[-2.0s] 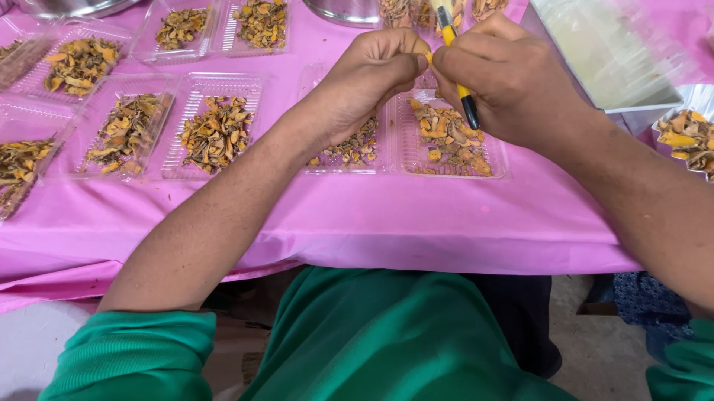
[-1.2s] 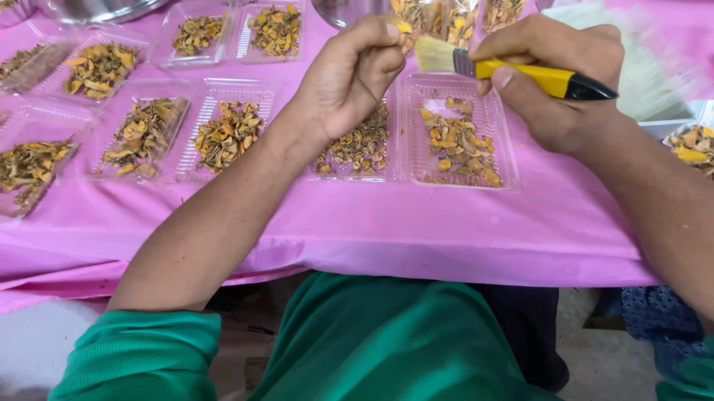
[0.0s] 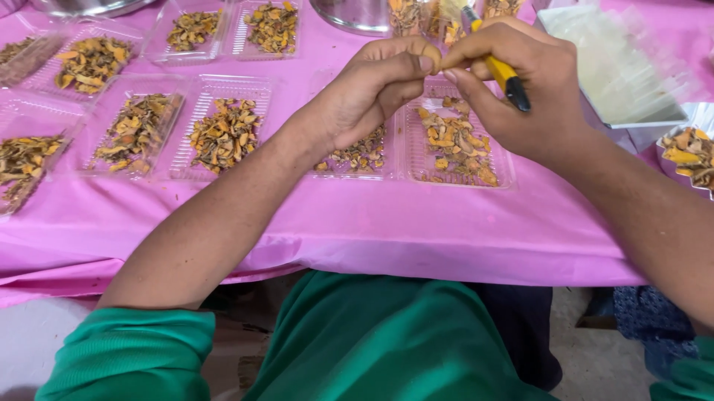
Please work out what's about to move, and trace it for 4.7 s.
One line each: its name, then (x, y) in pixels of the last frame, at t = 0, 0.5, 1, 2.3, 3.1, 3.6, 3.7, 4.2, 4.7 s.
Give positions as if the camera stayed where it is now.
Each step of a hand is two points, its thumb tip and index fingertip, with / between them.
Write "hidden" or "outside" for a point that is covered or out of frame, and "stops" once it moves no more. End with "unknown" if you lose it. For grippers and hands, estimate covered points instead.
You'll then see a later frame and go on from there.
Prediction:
yellow and black paintbrush: (486, 47) (475, 46) (503, 41) (444, 103) (441, 105) stops
small yellow dried turmeric slice: (436, 65) (439, 74) (416, 54) hidden hidden hidden hidden hidden hidden
left hand: (431, 64)/(433, 71) (433, 74)/(437, 79) (413, 66)/(407, 71) (334, 104)/(330, 98) (356, 117)/(368, 123) (343, 118)/(335, 104) (336, 120)/(332, 119) (337, 85)/(342, 91) (332, 111)/(328, 113)
right hand: (451, 64)/(446, 62) (443, 78)/(442, 78) (507, 34)/(484, 28) (443, 116)/(425, 118) (442, 117)/(426, 120) (442, 120)/(428, 125) stops

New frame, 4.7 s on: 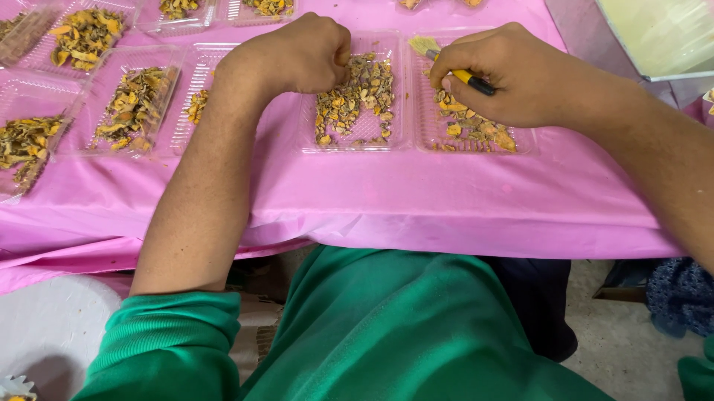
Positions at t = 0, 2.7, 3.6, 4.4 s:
yellow and black paintbrush: (452, 67) outside (478, 26) outside
small orange dried turmeric slice: hidden (433, 19) (450, 35) hidden
left hand: (333, 77)/(328, 78) (422, 32)/(399, 33) (443, 47)/(433, 55) (412, 15)/(393, 22)
right hand: (450, 81)/(435, 88) outside/(492, 2) (458, 39)/(455, 39) outside

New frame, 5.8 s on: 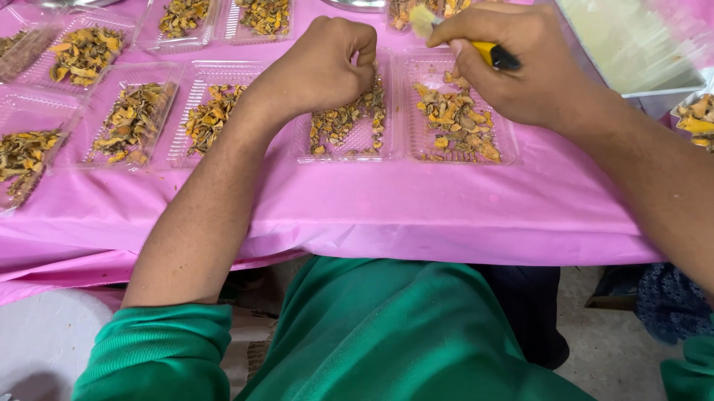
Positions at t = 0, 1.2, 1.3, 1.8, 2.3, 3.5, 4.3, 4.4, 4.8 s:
yellow and black paintbrush: (465, 38) (469, 48) (467, 49) (474, 48) (510, 14) (504, 25) (574, 5) (559, 8) (503, 19)
small dried turmeric chip: hidden (434, 53) (432, 55) (430, 55) (388, 10) (390, 17) (385, 9) (385, 8) (382, 4)
left hand: (356, 71)/(356, 77) (430, 62)/(421, 71) (432, 62)/(421, 72) (417, 71)/(412, 68) (393, 39)/(360, 39) (395, 43)/(372, 49) (390, 27)/(351, 39) (388, 23)/(353, 36) (387, 31)/(375, 34)
right hand: (457, 41)/(433, 46) (430, 62)/(436, 68) (428, 63)/(439, 72) (442, 44)/(445, 53) (498, 4)/(486, 53) (486, 11)/(480, 53) (505, 6)/(493, 38) unknown

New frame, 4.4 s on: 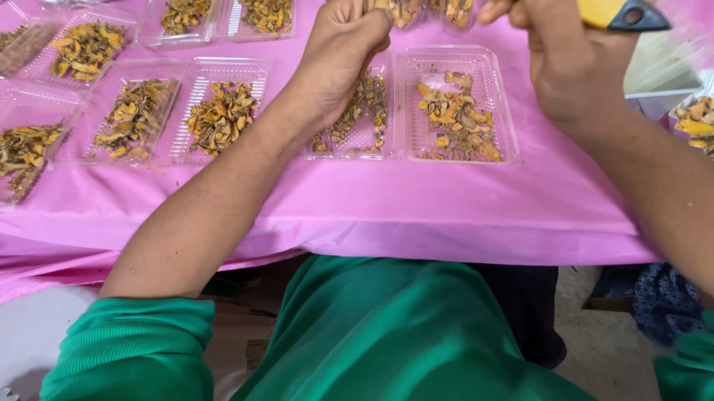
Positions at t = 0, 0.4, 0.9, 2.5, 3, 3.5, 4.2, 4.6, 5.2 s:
yellow and black paintbrush: (560, 16) (505, 26) (491, 52) (511, 11) hidden hidden (481, 24) outside (470, 39)
left hand: (391, 28)/(357, 41) (390, 36)/(378, 39) (394, 42)/(369, 48) (394, 26)/(362, 24) (386, 79)/(380, 83) (370, 42)/(374, 51) (414, 33)/(416, 44) (419, 52)/(406, 53) (373, 123)/(381, 123)

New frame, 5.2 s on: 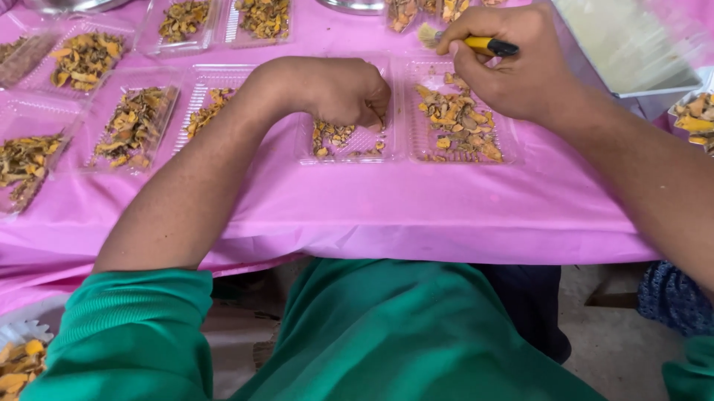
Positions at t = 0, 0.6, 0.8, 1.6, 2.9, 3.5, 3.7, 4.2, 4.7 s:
yellow and black paintbrush: (467, 42) (443, 60) (446, 59) (432, 53) (497, 16) (507, 30) (490, 25) outside (513, 17)
small tan dried turmeric slice: hidden (416, 64) (421, 75) (407, 58) (398, 8) outside outside outside outside
left hand: (372, 127)/(380, 126) (410, 71)/(397, 78) (418, 76)/(405, 84) (404, 61)/(390, 71) (400, 20)/(395, 18) (396, 2)/(391, 4) outside outside (396, 14)/(386, 16)
right hand: (453, 42)/(440, 51) (414, 92)/(416, 67) (415, 84)/(420, 71) (407, 68)/(414, 68) (498, 11)/outside (494, 19)/(477, 14) (494, 13)/(477, 16) (511, 11)/outside (505, 24)/(480, 18)

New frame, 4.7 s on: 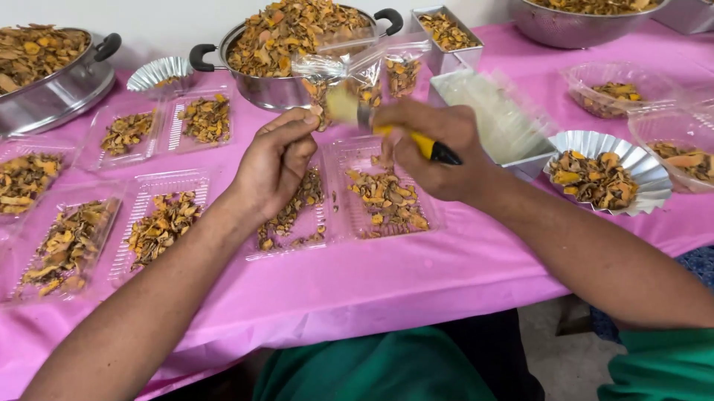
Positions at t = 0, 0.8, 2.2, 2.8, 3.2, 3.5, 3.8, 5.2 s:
yellow and black paintbrush: (396, 128) (352, 119) (368, 139) (401, 121) (391, 125) (414, 108) (390, 131) (373, 155)
small tan dried turmeric slice: (316, 111) (338, 143) (336, 141) (316, 123) (312, 121) hidden hidden hidden
left hand: (310, 123)/(301, 128) (335, 148)/(338, 150) (339, 147)/(322, 163) (316, 127)/(295, 146) (312, 123)/(303, 137) (337, 143)/(324, 160) (265, 203)/(253, 194) (259, 187)/(258, 184)
right hand: (392, 134)/(372, 130) (344, 149)/(337, 140) (340, 143)/(341, 147) (398, 108)/(383, 108) (395, 104)/(378, 111) (407, 83)/(396, 105) (382, 113)/(371, 123) (361, 144)/(357, 158)

